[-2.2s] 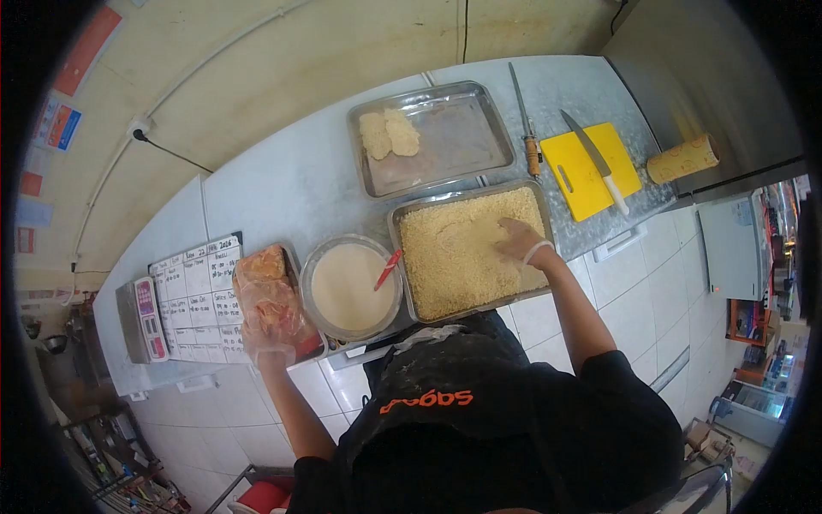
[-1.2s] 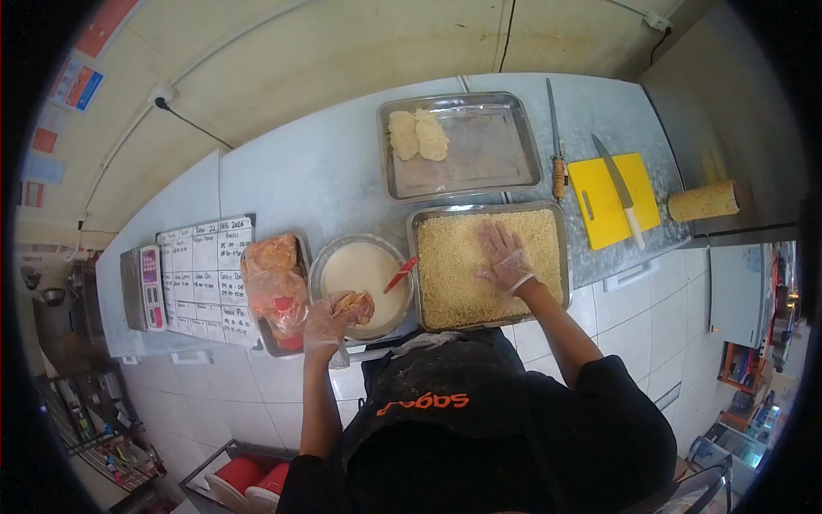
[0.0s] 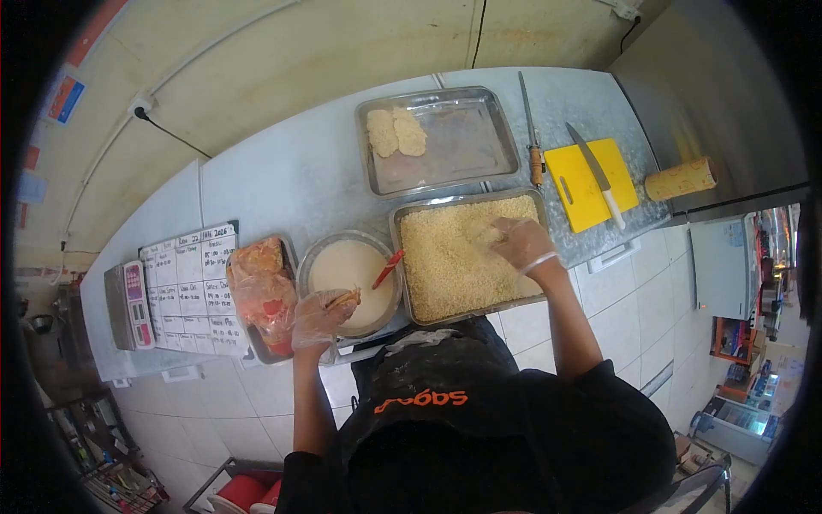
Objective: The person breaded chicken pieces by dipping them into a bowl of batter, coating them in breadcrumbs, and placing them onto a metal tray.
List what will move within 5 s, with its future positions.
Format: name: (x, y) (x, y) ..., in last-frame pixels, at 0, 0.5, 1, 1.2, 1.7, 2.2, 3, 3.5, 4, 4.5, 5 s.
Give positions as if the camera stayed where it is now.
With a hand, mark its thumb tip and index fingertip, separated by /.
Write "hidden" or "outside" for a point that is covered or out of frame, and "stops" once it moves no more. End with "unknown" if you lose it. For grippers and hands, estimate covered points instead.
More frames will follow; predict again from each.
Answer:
chicken fillet: (485, 235) (496, 224) (435, 138) (432, 132) stops
chicken fillet: (343, 301) (338, 300) (330, 306) (329, 310) (322, 281) (341, 290) (346, 295) (323, 298) (324, 294) (477, 260) (466, 262)
red-handled utensil: (387, 270) (387, 270) (387, 270) (387, 270) (381, 275) (382, 281) (382, 298) (387, 271) stops
left hand: (351, 304)/(350, 299) (341, 302)/(340, 296) (329, 304)/(329, 299) (327, 308)/(326, 304) (324, 296)/(322, 288) (333, 288)/(331, 281) (341, 305)/(332, 302) (326, 294)/(315, 298) (319, 294)/(314, 296) (438, 259)/(427, 256) (293, 286)/(291, 283)
right hand: (496, 249)/(498, 226) (509, 226)/(500, 207) (438, 131)/(426, 121) (431, 118)/(421, 102) (385, 273)/(387, 267) (396, 279)/(395, 274) (405, 301)/(400, 292) (510, 238)/(520, 226) (556, 242)/(558, 237) (514, 270)/(534, 239) (498, 246)/(493, 218)

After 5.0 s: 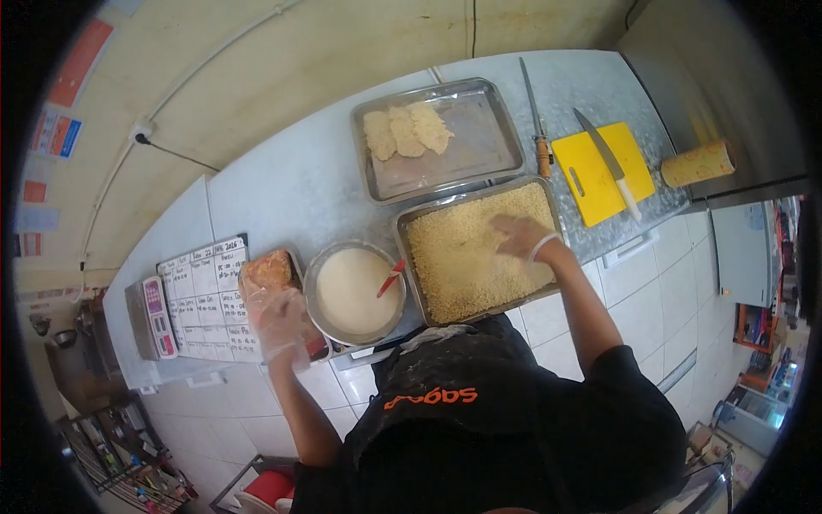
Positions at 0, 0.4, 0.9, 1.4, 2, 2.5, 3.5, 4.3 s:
chicken fillet: (470, 266) hidden hidden hidden (472, 250) (470, 251) hidden (489, 248)
chicken fillet: hidden hidden hidden hidden hidden (287, 315) (341, 321) (352, 321)
left hand: (297, 300)/(295, 296) (277, 321)/(275, 313) (284, 287)/(257, 279) (300, 296)/(279, 291) (286, 290)/(275, 286) (281, 312)/(283, 303) (353, 330)/(347, 315) (361, 338)/(346, 326)
right hand: (502, 248)/(496, 219) (503, 256)/(491, 224) (454, 292)/(443, 250) (477, 255)/(473, 231) (482, 274)/(466, 253) (521, 277)/(524, 251) (460, 269)/(459, 226) (481, 244)/(486, 249)

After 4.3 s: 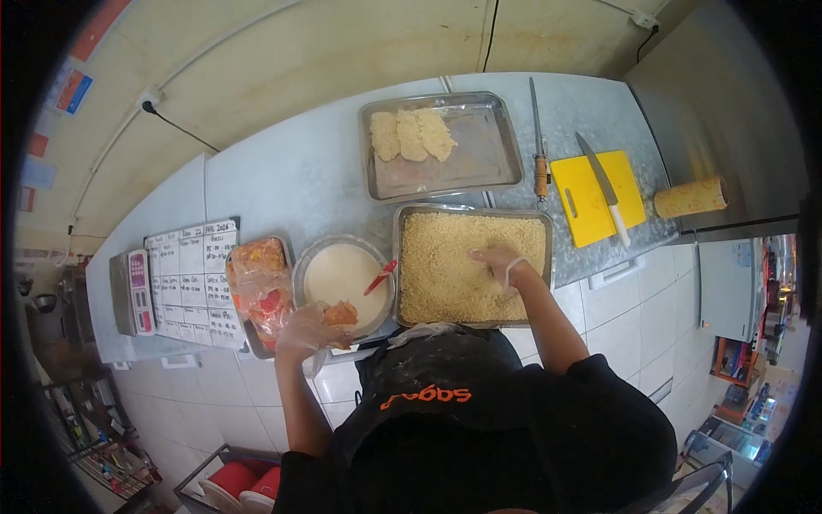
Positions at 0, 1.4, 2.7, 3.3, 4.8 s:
chicken fillet: (480, 258) (455, 133) (454, 126) stops
chicken fillet: (339, 315) (318, 305) (326, 282) (330, 296) (458, 259)
red-handled utensil: (380, 276) (380, 276) (370, 289) (382, 305) (377, 272)
left hand: (347, 333)/(332, 320) (318, 305)/(307, 296) (329, 300)/(320, 287) (330, 301)/(320, 294) (360, 275)/(352, 257)
right hand: (473, 253)/(477, 258) (454, 122)/(443, 113) (389, 289)/(386, 283) (405, 302)/(405, 295) (494, 267)/(496, 241)

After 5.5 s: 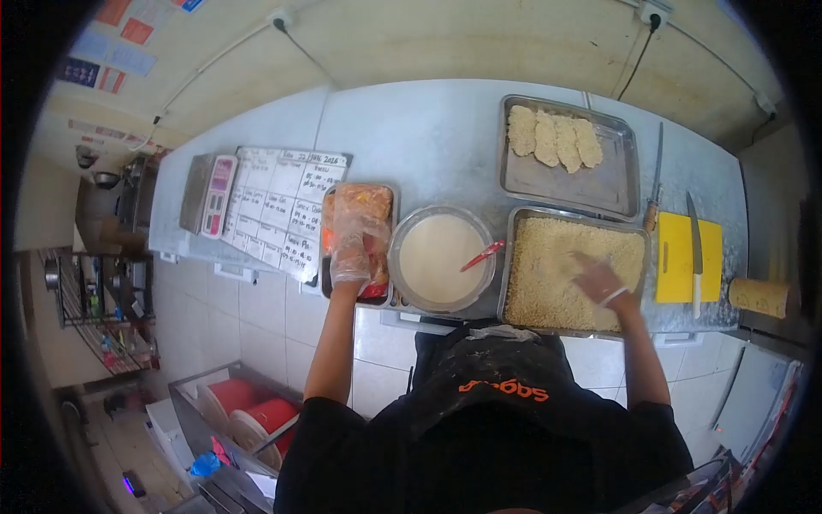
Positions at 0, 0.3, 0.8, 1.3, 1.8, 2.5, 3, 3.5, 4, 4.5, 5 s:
chicken fillet: (561, 262) (562, 258) (566, 251) (562, 261) (569, 264) hidden hidden (582, 271) (597, 268) (623, 222) (607, 147)
chicken fillet: hidden hidden hidden hidden hidden (345, 262) (418, 280) (438, 272) (425, 272) (417, 272) (417, 264)
left hand: (364, 251)/(363, 235) (379, 234)/(375, 216) (371, 247)/(366, 235) (368, 238)/(363, 230) (370, 233)/(366, 228) (360, 260)/(358, 251) (420, 277)/(422, 265) (452, 270)/(452, 274) (441, 286)/(429, 273) (431, 267)/(425, 259) (433, 259)/(424, 251)
right hand: (570, 287)/(572, 253) (533, 294)/(539, 248) (558, 272)/(559, 246) (573, 288)/(566, 255) (603, 310)/(611, 285) (535, 282)/(555, 244) (552, 283)/(572, 246) (583, 260)/(578, 265) (594, 285)/(600, 258) (634, 233)/(627, 209) (613, 140)/(605, 120)

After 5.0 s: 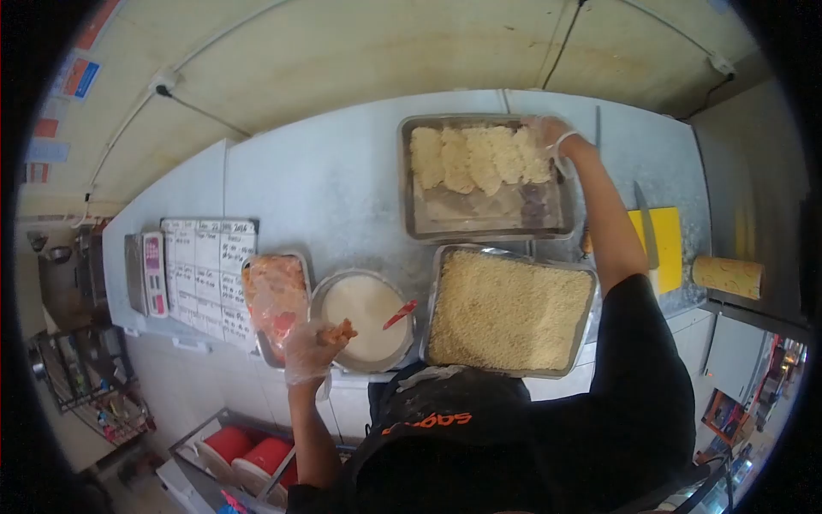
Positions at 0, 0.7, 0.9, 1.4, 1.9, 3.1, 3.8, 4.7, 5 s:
chicken fillet: (338, 333) (352, 340) (355, 336) (359, 322) (356, 331) (491, 318) (499, 315) (501, 308) (502, 305)
red-handled utensil: (399, 315) (391, 321) (382, 324) (388, 338) (404, 348) (399, 308) stops
left hand: (344, 341)/(334, 333) (353, 366)/(361, 358) (356, 357)/(356, 348) (363, 355)/(354, 338) (347, 349)/(334, 341) (460, 339)/(457, 326) (273, 342)/(270, 337) (293, 296)/(278, 277) (291, 283)/(278, 271)
right hand: (539, 143)/(527, 122) (398, 326)/(401, 324) (402, 326)/(405, 326) (408, 348)/(409, 345) (427, 359)/(430, 351) (539, 343)/(573, 312) (537, 294)/(534, 271) (480, 343)/(479, 303) (492, 338)/(496, 305)

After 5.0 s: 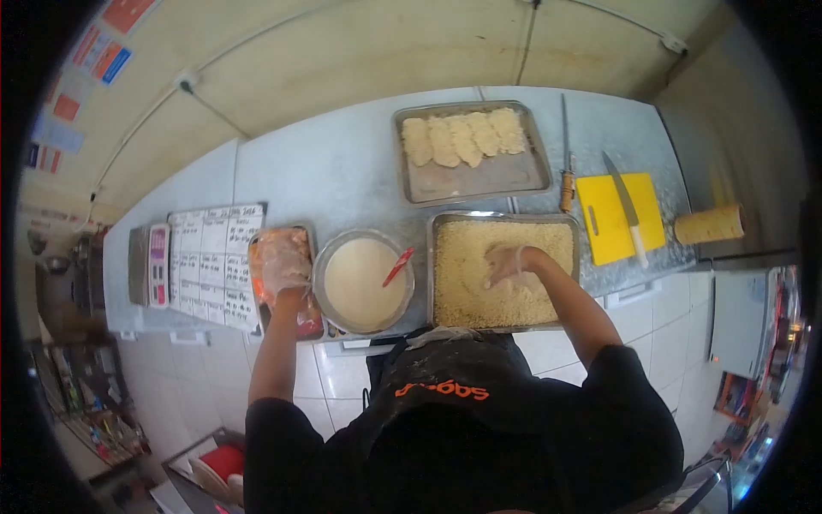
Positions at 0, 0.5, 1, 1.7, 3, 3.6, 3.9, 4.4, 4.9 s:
chicken fillet: (495, 266) (491, 272) (492, 267) hidden (509, 265) (523, 266) (514, 227) (421, 180) (414, 171)
chicken fillet: hidden hidden (290, 302) hidden (361, 290) (352, 304) (344, 307) (337, 302) (332, 270)
left hand: (296, 251)/(284, 242) (290, 273)/(289, 268) (288, 305)/(283, 291) (346, 352)/(351, 325) (342, 280)/(348, 277) (337, 295)/(351, 293) (327, 294)/(347, 292) (343, 315)/(343, 317) (335, 273)/(331, 276)
right hand: (488, 289)/(489, 264) (500, 291)/(491, 276) (533, 290)/(545, 262) (459, 288)/(469, 243) (502, 259)/(501, 259) (527, 276)/(529, 260) (525, 241)/(519, 220) (428, 177)/(418, 167) (393, 260)/(395, 256)

